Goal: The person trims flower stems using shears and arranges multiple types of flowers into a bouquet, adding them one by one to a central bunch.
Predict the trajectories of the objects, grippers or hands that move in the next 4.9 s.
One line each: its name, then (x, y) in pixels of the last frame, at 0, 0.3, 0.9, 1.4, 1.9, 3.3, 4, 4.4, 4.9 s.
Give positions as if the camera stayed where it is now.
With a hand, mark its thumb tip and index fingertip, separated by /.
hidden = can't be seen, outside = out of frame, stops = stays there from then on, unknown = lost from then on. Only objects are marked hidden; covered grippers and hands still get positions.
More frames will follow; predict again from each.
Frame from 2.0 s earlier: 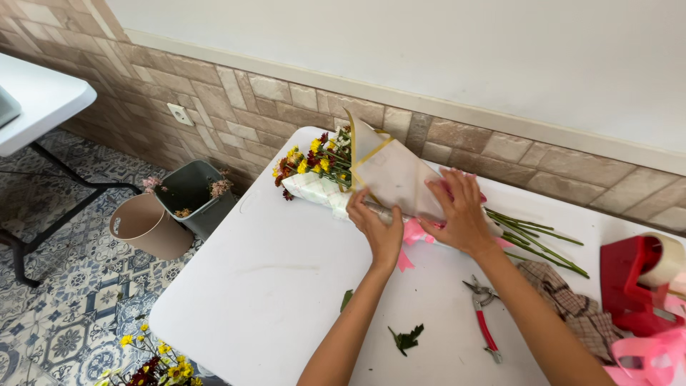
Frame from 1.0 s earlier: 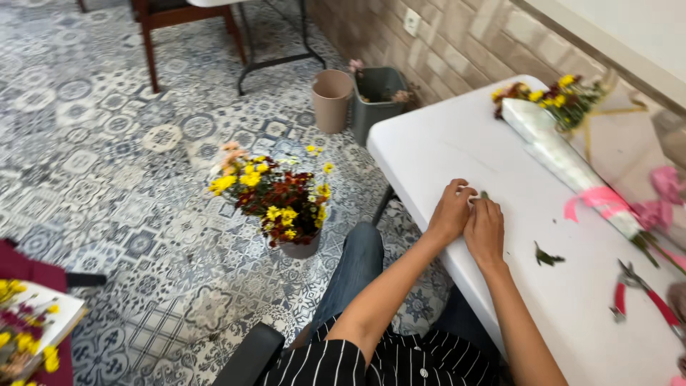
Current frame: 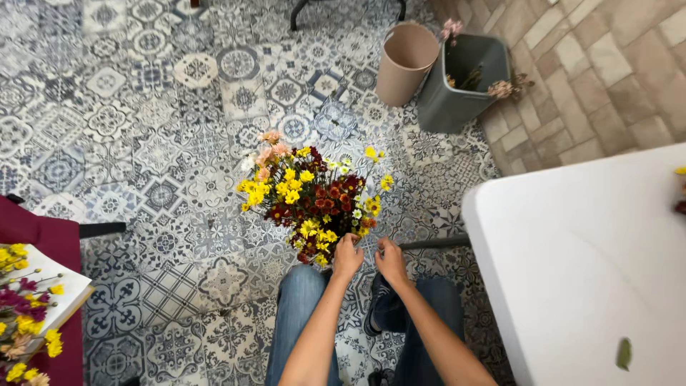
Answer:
orange chrysanthemum stem: (362, 227) (367, 226) (363, 234) (366, 236) (365, 238) (378, 228) (380, 227) (377, 228) (375, 229)
left hand: (359, 248)/(357, 238) (357, 238)/(354, 227) (354, 238)/(357, 229) (358, 240)/(358, 230) (358, 233)/(362, 229) (352, 235)/(347, 221) (349, 238)/(348, 230) (341, 244)/(341, 225) (353, 233)/(345, 228)
right hand: (376, 250)/(377, 243) (366, 240)/(369, 234) (360, 231)/(361, 229) (365, 237)/(363, 231) (365, 237)/(362, 235) (375, 226)/(369, 223) (380, 229)/(373, 224) (374, 231)/(368, 225) (373, 232)/(366, 229)

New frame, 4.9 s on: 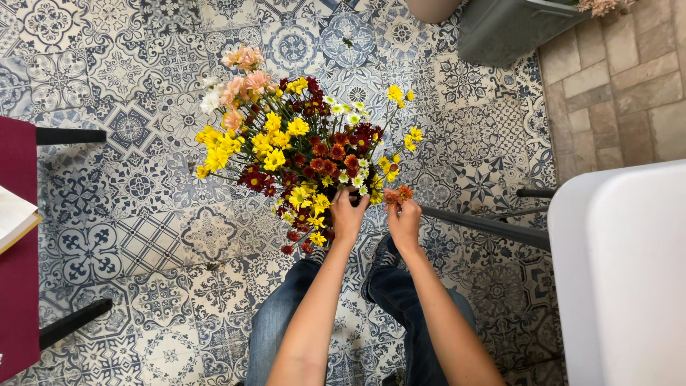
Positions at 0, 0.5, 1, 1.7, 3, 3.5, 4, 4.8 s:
orange chrysanthemum stem: (396, 196) (396, 199) (403, 198) (404, 196) (467, 242) outside outside outside
left hand: (367, 196)/(357, 189) (361, 202)/(362, 193) (353, 201)/(352, 194) (364, 200)/(357, 191) (380, 217)/(374, 194) outside/(442, 366) outside outside
right hand: (392, 199)/(384, 194) (394, 201)/(384, 190) (400, 199)/(391, 191) (401, 194)/(393, 191) (465, 232)/(450, 226) outside unknown

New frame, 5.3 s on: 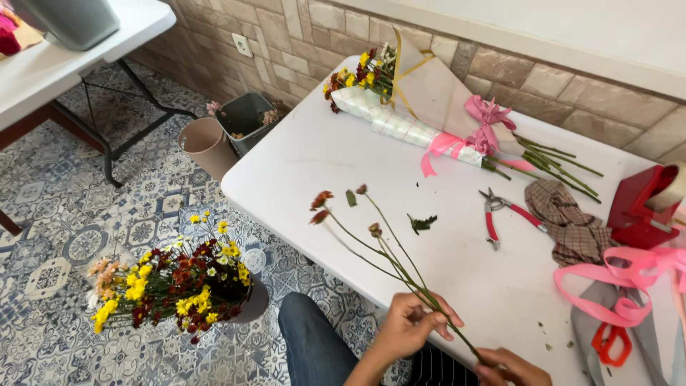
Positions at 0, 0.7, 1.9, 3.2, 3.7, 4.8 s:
orange chrysanthemum stem: (402, 277) (399, 249) (397, 241) (389, 237) (384, 235) (402, 240)
red-handled pruning shears: (501, 212) (501, 212) (501, 212) (501, 212) (501, 212) (569, 329)
brown checked cloth: (566, 222) (566, 222) (561, 217) (521, 288) (577, 216) (593, 234)
left hand: (448, 314)/(453, 317) (408, 255)/(407, 254) (396, 238)/(393, 241) (385, 233)/(383, 234) (379, 232)/(377, 233) (400, 235)/(398, 238)
right hand: (478, 370)/(473, 355) (514, 334)/(510, 323) (544, 220)/(552, 203) (521, 298)/(528, 292) (567, 215)/(585, 200) (563, 341)/(551, 315)

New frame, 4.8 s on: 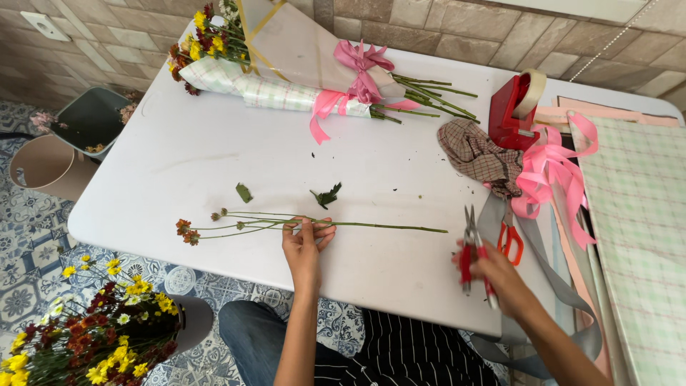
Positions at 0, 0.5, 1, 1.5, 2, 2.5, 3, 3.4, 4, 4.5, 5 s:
orange chrysanthemum stem: (309, 223) (310, 220) (311, 221) (313, 223) (322, 223) (343, 222) (325, 212) (309, 221) (342, 209) (344, 195) (333, 175)
red-handled pruning shears: (474, 255) (459, 277) (459, 276) (461, 264) (432, 179) (411, 179) stops
jagged dark green leaf: (326, 195) (326, 195) (326, 195) (326, 195) (326, 195) (326, 195) (326, 195) (234, 192) (415, 182) (410, 204) (404, 233)
small oval green leaf: (243, 192) (243, 192) (243, 192) (243, 192) (243, 192) (243, 192) (243, 192) (239, 195) (420, 181) hidden hidden
left hand: (305, 219)/(305, 222) (305, 218)/(307, 221) (307, 218)/(311, 222) (311, 219)/(313, 222) (320, 220)/(318, 220) (344, 223)/(342, 220) (331, 219)/(330, 216) (312, 228)/(312, 224) (332, 212)/(334, 212) (343, 199)/(351, 212) (238, 266)/(241, 261)
right hand: (472, 268)/(459, 246) (453, 281)/(445, 279) (453, 275)/(445, 273) (455, 269)/(463, 284) (419, 196)/(440, 168) (401, 194)/(417, 166) (343, 199)/(328, 185) (250, 188)/(232, 190) (427, 181)/(414, 178) (396, 207)/(389, 199) (260, 274)/(258, 270)

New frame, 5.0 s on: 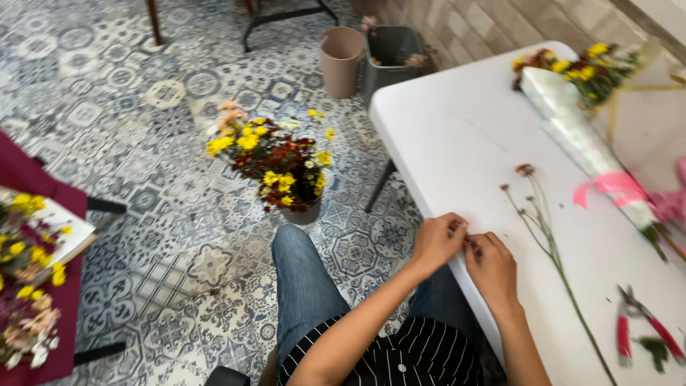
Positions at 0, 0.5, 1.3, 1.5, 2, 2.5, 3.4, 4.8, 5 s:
bunch of yellow and dark red flowers: (278, 189) (278, 189) (278, 192) (282, 193) (289, 187) (282, 177) (286, 173) (300, 177) (301, 179)
left hand: (466, 225)/(466, 224) (302, 205)/(305, 202) (292, 201)/(290, 203) (292, 198)/(294, 201) (292, 197)/(292, 196) (296, 188)/(297, 186) (289, 184)/(291, 185) (289, 190)/(287, 187) (293, 202)/(284, 196)
right hand: (466, 245)/(467, 242) (328, 201)/(327, 201) (294, 192)/(293, 190) (300, 192)/(300, 189) (301, 189)/(303, 190) (303, 183)/(300, 180) (306, 183)/(304, 181) (311, 184)/(310, 179) (312, 183)/(311, 179)

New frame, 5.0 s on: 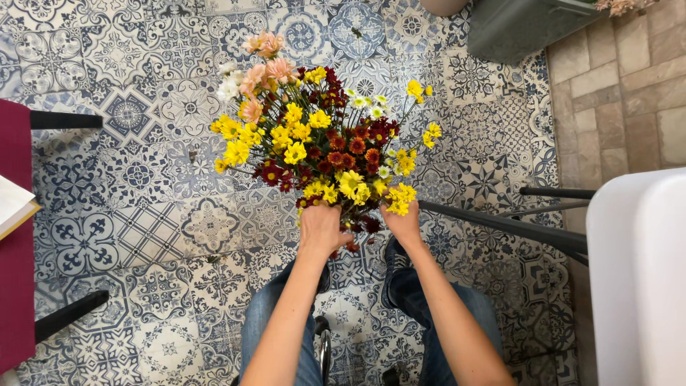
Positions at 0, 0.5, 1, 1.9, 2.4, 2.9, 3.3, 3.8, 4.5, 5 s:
bunch of yellow and dark red flowers: (370, 198) (347, 212) (346, 213) (360, 210) (384, 201) (377, 203) (365, 194) (362, 186) (363, 221) (363, 223)
left hand: (350, 238)/(337, 217) (339, 237)/(338, 217) (334, 227)/(329, 223) (340, 227)/(335, 217) (351, 229)/(355, 189) (355, 228)/(359, 183) (341, 216)/(347, 191) (344, 211)/(332, 195) (339, 215)/(353, 203) (338, 210)/(332, 186)
right hand: (383, 200)/(382, 192) (362, 223)/(363, 215) (355, 224)/(361, 211) (362, 196)/(364, 186) (362, 199)/(366, 185) (365, 206)/(368, 190) (366, 207)/(370, 192) (380, 192)/(379, 179) (359, 197)/(357, 182) (364, 201)/(362, 192)

